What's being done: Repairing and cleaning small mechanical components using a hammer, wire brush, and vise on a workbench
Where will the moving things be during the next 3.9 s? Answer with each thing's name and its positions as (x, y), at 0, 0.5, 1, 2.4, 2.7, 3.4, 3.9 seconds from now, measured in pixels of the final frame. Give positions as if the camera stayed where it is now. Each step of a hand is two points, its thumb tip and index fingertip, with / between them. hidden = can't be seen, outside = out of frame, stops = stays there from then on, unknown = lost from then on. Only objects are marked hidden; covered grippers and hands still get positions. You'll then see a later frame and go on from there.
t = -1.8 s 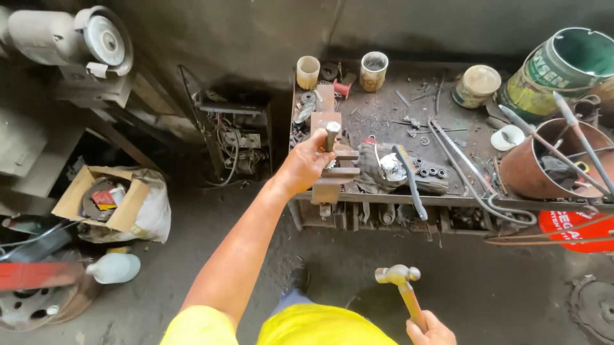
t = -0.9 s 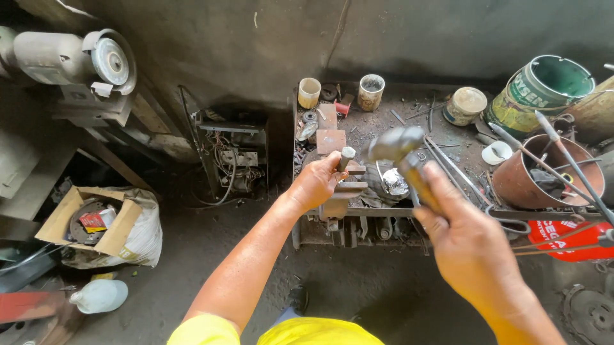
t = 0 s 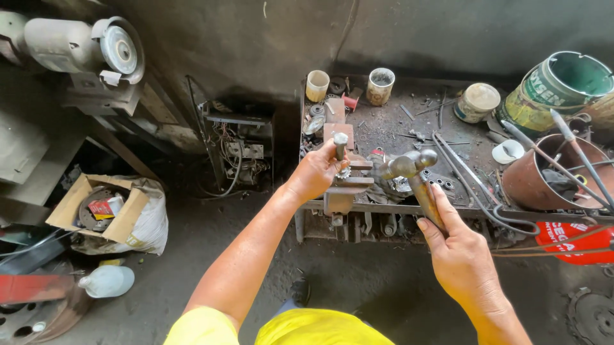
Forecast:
ball-peen hammer with wooden handle: (423, 196) (414, 194) (435, 155) (432, 205) (426, 199) (414, 197) (407, 195)
right hand: (423, 222)/(436, 185) (413, 220)/(426, 183) (434, 189)/(456, 136) (431, 234)/(446, 195) (425, 226)/(440, 187) (413, 227)/(429, 188) (406, 225)/(421, 186)

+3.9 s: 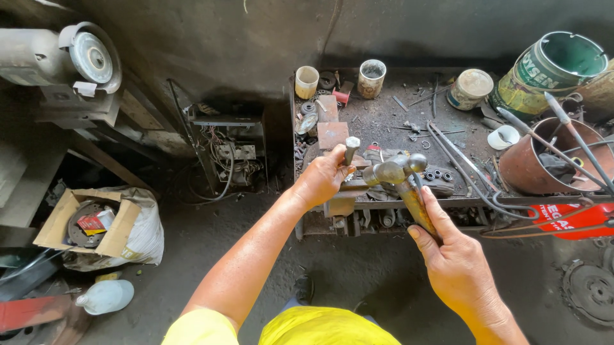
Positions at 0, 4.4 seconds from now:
steel punch: (349, 152) (343, 165)
small steel sprocket with hub: (347, 176) (359, 197)
left hand: (351, 169)/(348, 164) (365, 183)/(358, 180)

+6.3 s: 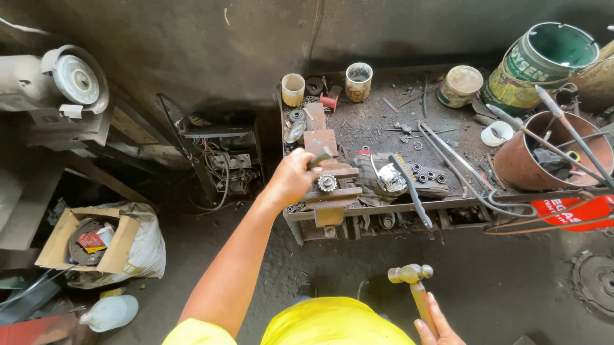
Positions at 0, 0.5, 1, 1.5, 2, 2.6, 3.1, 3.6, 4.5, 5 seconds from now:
ball-peen hammer with wooden handle: (421, 300) (430, 278) (436, 264) (448, 271) (456, 273) (467, 276) (463, 274) (456, 276) (412, 285) (409, 274)
steel punch: (316, 161) (305, 223) (296, 231) (322, 180) (300, 254) (347, 258) (346, 251) (329, 262) (313, 177) (316, 173)
steel vise handle: (330, 232) (330, 232) (330, 232) (330, 232) (330, 232) (371, 231) (333, 233) (332, 233) (325, 232) (325, 232)
left hand: (321, 167)/(317, 173) (324, 223)/(314, 220) (312, 220)/(313, 233) (335, 180)/(324, 177) (289, 233)/(305, 243) (336, 235)/(347, 235) (342, 226)/(356, 229) (326, 237)/(327, 223) (326, 182)/(324, 178) (325, 183)/(327, 178)
right hand: (417, 321)/(431, 293) (435, 300)/(440, 269) (447, 284)/(441, 251) (460, 293)/(452, 260) (467, 293)/(457, 260) (479, 297)/(470, 264) (475, 295)/(466, 264) (466, 297)/(462, 267) (416, 307)/(419, 275) (411, 297)/(417, 265)

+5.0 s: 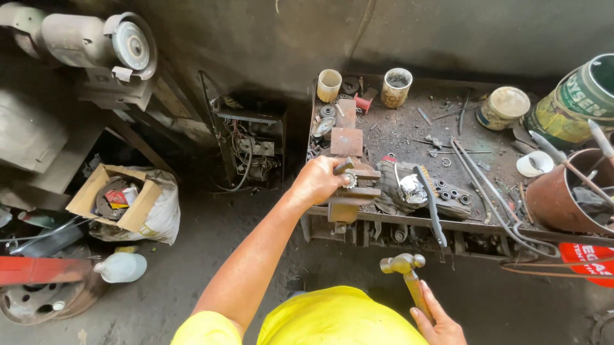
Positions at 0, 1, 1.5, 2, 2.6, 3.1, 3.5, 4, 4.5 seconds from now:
ball-peen hammer with wooden handle: (414, 287) (427, 270) (585, 128) (439, 168) (438, 196) (460, 170) (406, 170) (448, 217) (438, 219)
steel punch: (340, 169) (357, 156) (354, 159) (343, 143) (349, 161) (354, 159) (352, 161) (352, 157) (354, 161)
left hand: (348, 180)/(350, 176) (374, 155)/(360, 166) (372, 159)/(359, 171) (362, 139)/(344, 149) (367, 160)/(352, 172) (372, 160)/(354, 171) (372, 164)/(364, 171) (373, 157)/(350, 166) (374, 163)/(356, 173)
right hand: (413, 311)/(425, 281) (423, 293)/(437, 259) (553, 144)/(577, 116) (439, 202)/(457, 151) (435, 228)/(453, 181) (457, 212)/(484, 152) (409, 205)/(415, 150) (440, 246)/(467, 205) (432, 248)/(453, 205)

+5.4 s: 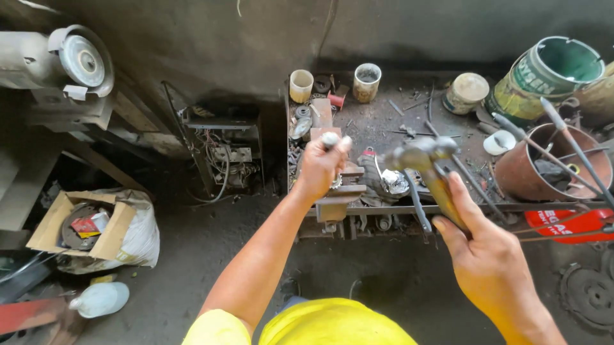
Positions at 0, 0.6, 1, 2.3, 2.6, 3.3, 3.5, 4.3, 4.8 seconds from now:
ball-peen hammer with wooden handle: (441, 192) (441, 279) (438, 274) (476, 192) (436, 203) (382, 194) (378, 199) stops
steel punch: (329, 147) (319, 188) (315, 183) (288, 315) (265, 327) outside (226, 280) (311, 188) (310, 186)
left hand: (348, 142)/(338, 159) (344, 191)/(332, 170) (341, 190)/(323, 175) (296, 309)/(289, 310) unknown
right hand: (441, 225)/(457, 175) (441, 302)/(453, 272) (438, 297)/(449, 267) (473, 205)/(482, 196) (431, 205)/(434, 184) (376, 214)/(379, 192) (354, 232)/(354, 220) (318, 228)/(329, 235) (332, 234)/(336, 235)

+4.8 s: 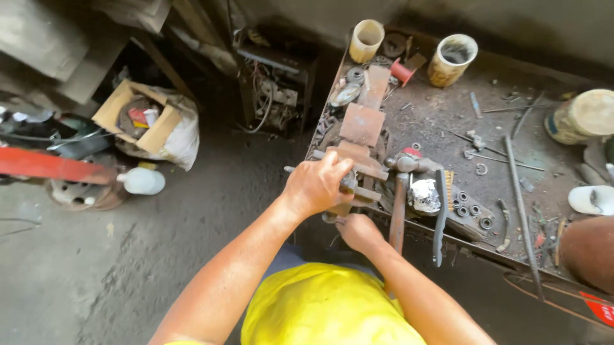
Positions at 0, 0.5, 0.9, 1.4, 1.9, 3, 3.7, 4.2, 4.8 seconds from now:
steel punch: (321, 178) (325, 177) (328, 176) (328, 177) (310, 169) (281, 198) (287, 207) (302, 211) (296, 210)
small steel sprocket with hub: hidden hidden hidden hidden (328, 182) (315, 219) (328, 235) (327, 230) (329, 229)
steel vise handle: (334, 218) (324, 239) (330, 220) (318, 224) (318, 224) hidden hidden hidden hidden
left hand: (351, 195)/(345, 171) (349, 190)/(346, 165) (349, 188)/(347, 166) (348, 190)/(343, 171) (331, 179)/(329, 173) (311, 194)/(300, 204) (316, 213)/(319, 213) (327, 241)/(338, 217) (321, 243)/(339, 212)
right hand: (337, 224)/(342, 226) (316, 257)/(309, 233) (318, 242)/(324, 217) (375, 209)/(375, 202) (373, 216)/(397, 203) (320, 231)/(306, 215) (342, 241)/(316, 251) (337, 240)/(326, 217) (333, 241)/(313, 225)

